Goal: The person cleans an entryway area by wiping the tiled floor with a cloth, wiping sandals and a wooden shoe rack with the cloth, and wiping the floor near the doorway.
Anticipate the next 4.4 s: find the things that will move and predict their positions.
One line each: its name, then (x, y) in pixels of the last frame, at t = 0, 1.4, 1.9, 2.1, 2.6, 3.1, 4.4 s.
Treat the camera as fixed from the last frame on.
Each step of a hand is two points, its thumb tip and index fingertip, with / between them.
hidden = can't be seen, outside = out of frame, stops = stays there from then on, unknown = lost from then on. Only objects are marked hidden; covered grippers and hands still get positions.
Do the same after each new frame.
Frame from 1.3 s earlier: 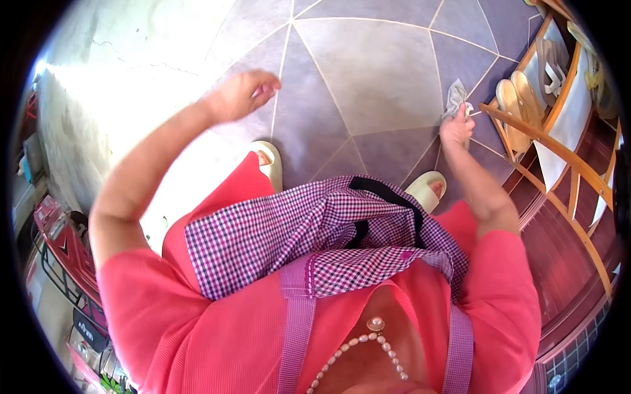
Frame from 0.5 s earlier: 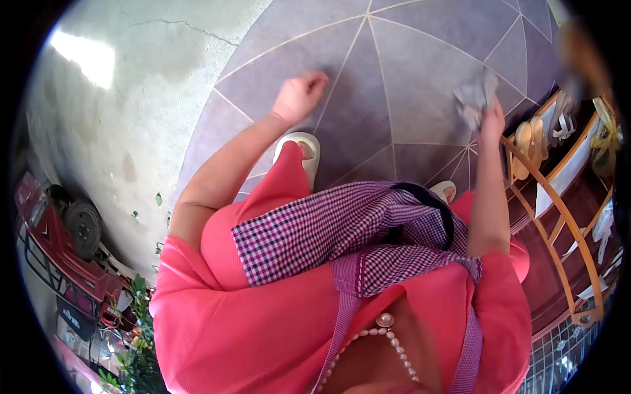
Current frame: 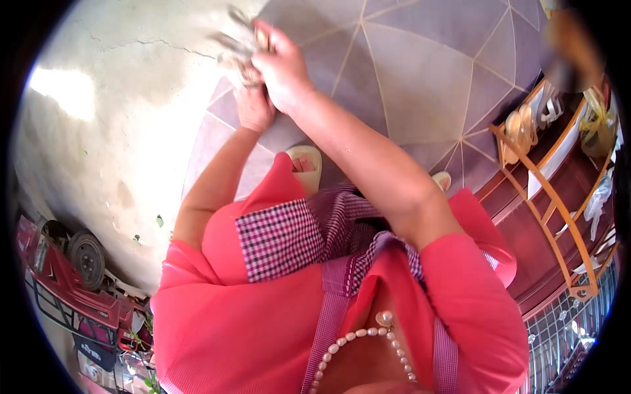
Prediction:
grey-beige cleaning cloth: (242, 54) (470, 66) (103, 152) outside (534, 100) (502, 97) (525, 68)
left hand: (275, 89)/(265, 69) (282, 89)/(278, 72) (284, 93)/(281, 76) (283, 90)/(278, 71) (278, 97)/(280, 75) (324, 34)/outside unknown
right hand: (253, 61)/(253, 28) (472, 66)/(469, 60) (113, 118)/(103, 101) (381, 1)/outside (542, 122)/(544, 112) (484, 101)/(507, 102) (512, 64)/(517, 66)

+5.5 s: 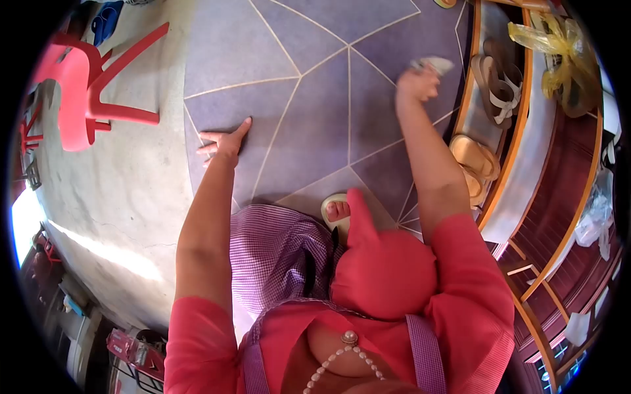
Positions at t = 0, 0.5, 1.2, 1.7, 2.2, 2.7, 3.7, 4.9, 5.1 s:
grey-beige cleaning cloth: (432, 66) (324, 24) (193, 95) outside (259, 15) (421, 40) (455, 20) (189, 35) outside
left hand: (250, 122)/(201, 141) (250, 120)/(200, 138) (251, 124)/(200, 138) (252, 121)/(201, 139) (250, 119)/(200, 137) (250, 122)/(200, 137) (278, 71)/(218, 74) stops
right hand: (414, 67)/(425, 66) (345, 45)/(338, 30) (214, 106)/(203, 104) outside (280, 34)/(272, 22) (405, 58)/(413, 49) (456, 16)/(462, 6) (220, 32)/(190, 25) (408, 5)/outside

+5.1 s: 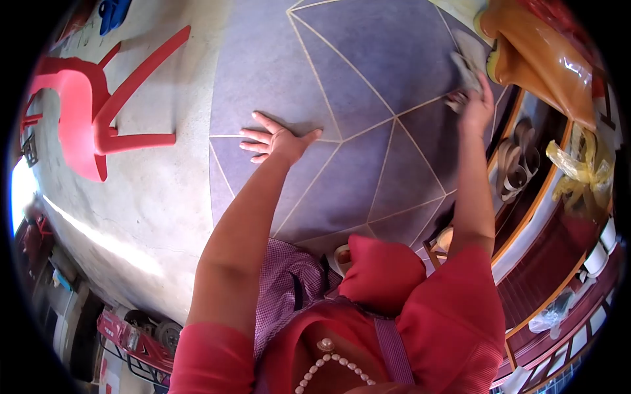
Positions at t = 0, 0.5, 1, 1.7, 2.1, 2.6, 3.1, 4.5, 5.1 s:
grey-beige cleaning cloth: (466, 67) (331, 30) (416, 56) (484, 94) (365, 146) (445, 153) (422, 167) (443, 192) (446, 187)
right hand: (468, 89)/(476, 70) (359, 39)/(353, 22) outside (483, 108)/(491, 100) (378, 176)/(371, 165) (431, 181)/(440, 165) (418, 184)/(431, 173) (442, 207)/(450, 201) (434, 197)/(450, 190)

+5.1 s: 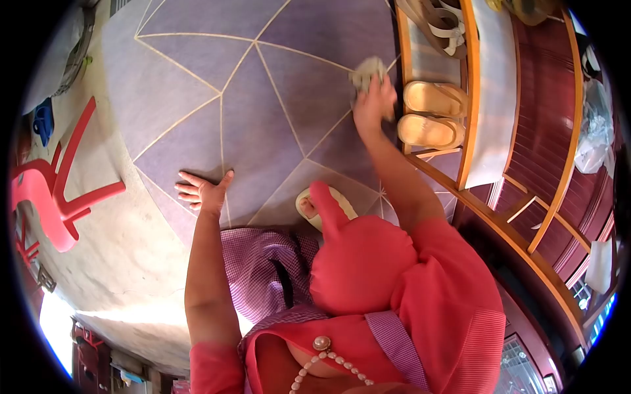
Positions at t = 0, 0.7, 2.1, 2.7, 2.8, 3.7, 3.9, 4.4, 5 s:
grey-beige cleaning cloth: (368, 74) (371, 75) (378, 132) (321, 48) (335, 46) (357, 38) (356, 39) (357, 40) (374, 4)
right hand: (363, 92)/(373, 74) (371, 104)/(376, 87) (371, 154)/(371, 134) (347, 61)/(332, 44) (351, 69)/(346, 47) (368, 54)/(368, 41) (369, 56)/(366, 43) (373, 61)/(367, 43) outside

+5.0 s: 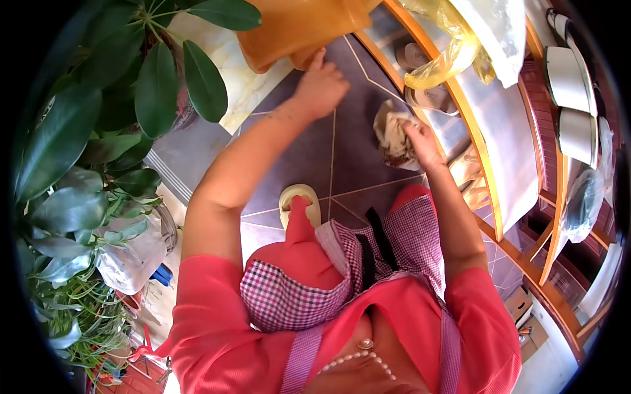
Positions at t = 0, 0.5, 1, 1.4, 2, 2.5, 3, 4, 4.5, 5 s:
grey-beige cleaning cloth: (394, 136) (402, 168) (417, 165) (433, 128) (337, 87) (346, 128) (301, 89) (334, 89) (335, 93) (407, 58)
pair of brown sandals with white cross straps: (424, 84) (424, 84) (414, 79) (297, 119) (277, 129) (281, 133) (278, 131) (282, 134) stops
left hand: (337, 91)/(338, 88) (443, 79)/(445, 70) (430, 85)/(435, 78) (295, 129)/(299, 122) (279, 137)/(274, 131) (279, 139)/(274, 133) (280, 139)/(275, 132) (275, 122)/(279, 117) (277, 114)/(276, 114) (265, 124)/(252, 122)
right hand: (403, 124)/(399, 118) (407, 152)/(401, 150) (432, 158)/(427, 153) (455, 118)/(458, 119) (346, 107)/(344, 87) (357, 143)/(348, 126) (316, 104)/(307, 96) (329, 106)/(329, 99) (347, 115)/(345, 97) (416, 48)/(416, 44)

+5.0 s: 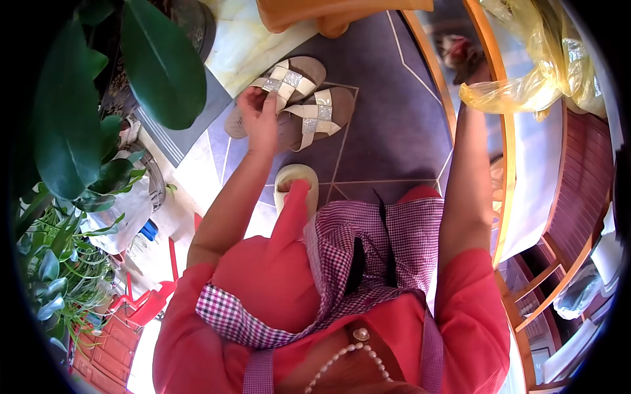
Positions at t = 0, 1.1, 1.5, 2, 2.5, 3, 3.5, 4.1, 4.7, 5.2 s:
grey-beige cleaning cloth: (456, 54) (411, 70) (393, 78) (383, 48) (409, 45) (436, 44) (475, 140) (474, 134) (467, 138) (358, 103)
pair of brown sandals with white cross straps: (294, 103) (295, 104) (295, 104) (295, 104) (296, 104) (297, 104) (316, 110) (413, 35) (426, 58) (426, 58)
left hand: (272, 94)/(257, 88) (322, 132)/(316, 106) (300, 143)/(287, 109) (298, 129)/(271, 105) (293, 112)/(289, 103) (292, 112)/(287, 104) (312, 119)/(311, 106) (470, 48)/(465, 35) (388, 60)/(396, 41) (345, 79)/(350, 65)
right hand: (470, 48)/(470, 43) (412, 11)/(408, 10) (408, 70)/(403, 57) (378, 85)/(376, 64) (471, 64)/(478, 52) (422, 47)/(431, 29) (449, 159)/(466, 147) (449, 152)/(465, 141) (443, 156)/(457, 142) (351, 140)/(343, 121)

